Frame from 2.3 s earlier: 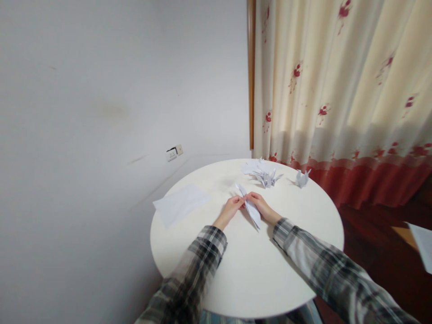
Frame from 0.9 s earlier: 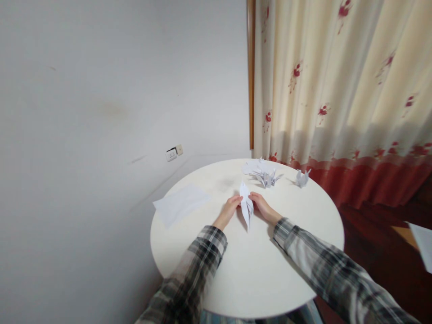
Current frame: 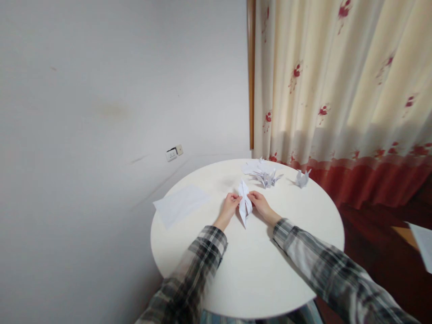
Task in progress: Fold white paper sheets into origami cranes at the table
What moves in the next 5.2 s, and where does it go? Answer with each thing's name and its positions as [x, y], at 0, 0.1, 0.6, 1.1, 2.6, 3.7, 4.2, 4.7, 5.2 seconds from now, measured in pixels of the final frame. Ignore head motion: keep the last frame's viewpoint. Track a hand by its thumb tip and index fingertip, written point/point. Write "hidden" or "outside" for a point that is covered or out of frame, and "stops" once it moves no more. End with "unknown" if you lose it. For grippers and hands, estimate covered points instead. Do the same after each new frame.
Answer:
creased white origami paper: [245, 203] [246, 203] [246, 200] [246, 199] [243, 200] [244, 200] [242, 199] [240, 199] [238, 197]
left hand: [243, 197]/[238, 198] [246, 199]/[240, 199] [249, 201]/[240, 198] [245, 197]/[242, 198] [240, 197]/[239, 198] [239, 197]/[239, 198] [236, 197]/[236, 192] [235, 196]/[240, 192] [232, 196]/[237, 191]
right hand: [247, 195]/[247, 197] [248, 195]/[248, 197] [250, 193]/[250, 194] [251, 192]/[250, 194] [244, 199]/[249, 191] [252, 196]/[252, 191] [248, 199]/[248, 196] [243, 201]/[242, 198] [241, 203]/[243, 204]

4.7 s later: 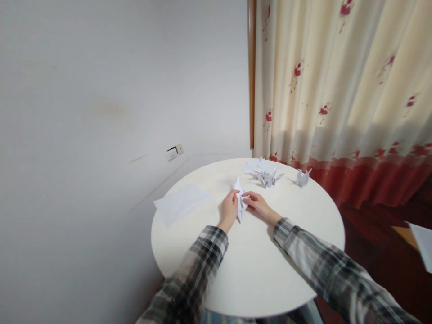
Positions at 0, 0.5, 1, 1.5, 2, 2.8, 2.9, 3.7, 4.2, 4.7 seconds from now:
creased white origami paper: [240, 199] [238, 197] [237, 195] [238, 195] [236, 196] [243, 203] [243, 204] [241, 190] [241, 189] [241, 193]
left hand: [236, 196]/[240, 192] [233, 196]/[238, 191] [232, 195]/[236, 190] [232, 194]/[234, 189] [228, 193]/[230, 189] [239, 196]/[241, 195] [243, 197]/[244, 196] [235, 190]/[240, 192] [247, 198]/[243, 195] [243, 195]/[241, 195]

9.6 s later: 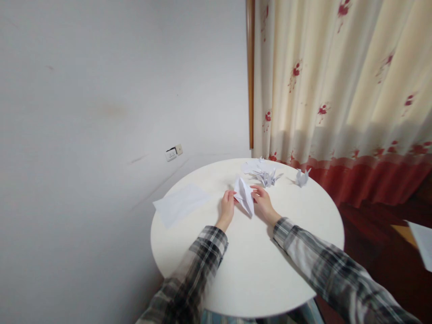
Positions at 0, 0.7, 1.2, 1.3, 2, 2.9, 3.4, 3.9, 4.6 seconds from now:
creased white origami paper: [244, 196] [244, 196] [244, 198] [244, 198] [242, 198] [246, 191] [245, 186] [243, 186] [232, 194]
left hand: [233, 191]/[235, 195] [239, 199]/[238, 190] [238, 194]/[239, 190] [238, 193]/[239, 190] [239, 198]/[240, 190] [240, 199]/[240, 187] [232, 196]/[229, 186] [224, 196]/[226, 189] [218, 195]/[217, 188]
right hand: [251, 194]/[251, 189] [250, 193]/[248, 191] [249, 193]/[247, 190] [249, 193]/[247, 191] [244, 197]/[243, 195] [253, 188]/[250, 193] [259, 185]/[255, 190] [258, 186]/[255, 191] [245, 201]/[238, 197]

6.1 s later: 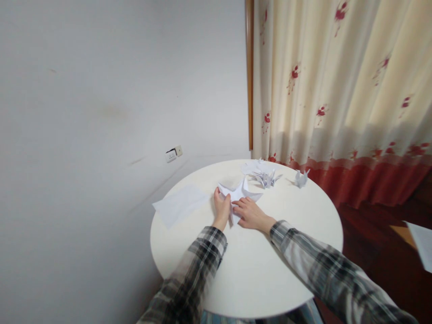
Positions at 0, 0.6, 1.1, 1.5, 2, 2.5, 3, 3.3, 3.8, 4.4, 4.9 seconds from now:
creased white origami paper: [238, 195] [238, 196] [239, 197] [238, 197] [237, 195] [237, 195] [238, 194] [238, 195] [239, 197] [243, 210] [243, 212]
left hand: [228, 195]/[219, 187] [225, 201]/[228, 190] [227, 200]/[232, 198] [228, 194]/[232, 203] [230, 203]/[231, 198] [233, 202]/[228, 197] [231, 203]/[230, 199] [229, 205]/[233, 198] [234, 203]/[236, 200] [238, 203]/[238, 204] [238, 205]/[241, 201]
right hand: [239, 220]/[233, 213] [239, 218]/[236, 213] [237, 215]/[236, 212] [239, 214]/[238, 212] [246, 211]/[240, 207] [250, 204]/[244, 200] [245, 201]/[249, 204] [249, 202]/[252, 203] [249, 203]/[249, 204] [248, 204]/[250, 205] [242, 208]/[238, 203]

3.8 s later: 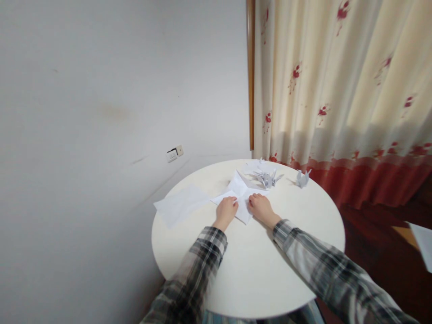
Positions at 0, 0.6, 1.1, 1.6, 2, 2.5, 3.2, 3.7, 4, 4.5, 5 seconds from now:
creased white origami paper: [240, 197] [244, 210] [244, 212] [244, 212] [244, 212] [245, 213] [245, 212] [247, 214] [240, 205] [225, 172] [237, 191]
left hand: [235, 203]/[237, 199] [239, 203]/[238, 204] [239, 205]/[242, 201] [240, 205]/[239, 198] [240, 205]/[237, 198] [234, 202]/[229, 196] [231, 202]/[226, 197] [229, 201]/[229, 201] [220, 196]/[220, 196] [223, 191]/[224, 185] [237, 203]/[237, 202]
right hand: [251, 203]/[251, 203] [249, 204]/[252, 205] [243, 208]/[239, 203] [242, 209]/[239, 201] [242, 208]/[242, 199] [249, 203]/[251, 195] [258, 198]/[259, 194] [263, 194]/[262, 192] [264, 191]/[264, 189] [265, 190]/[264, 189] [254, 196]/[257, 186]

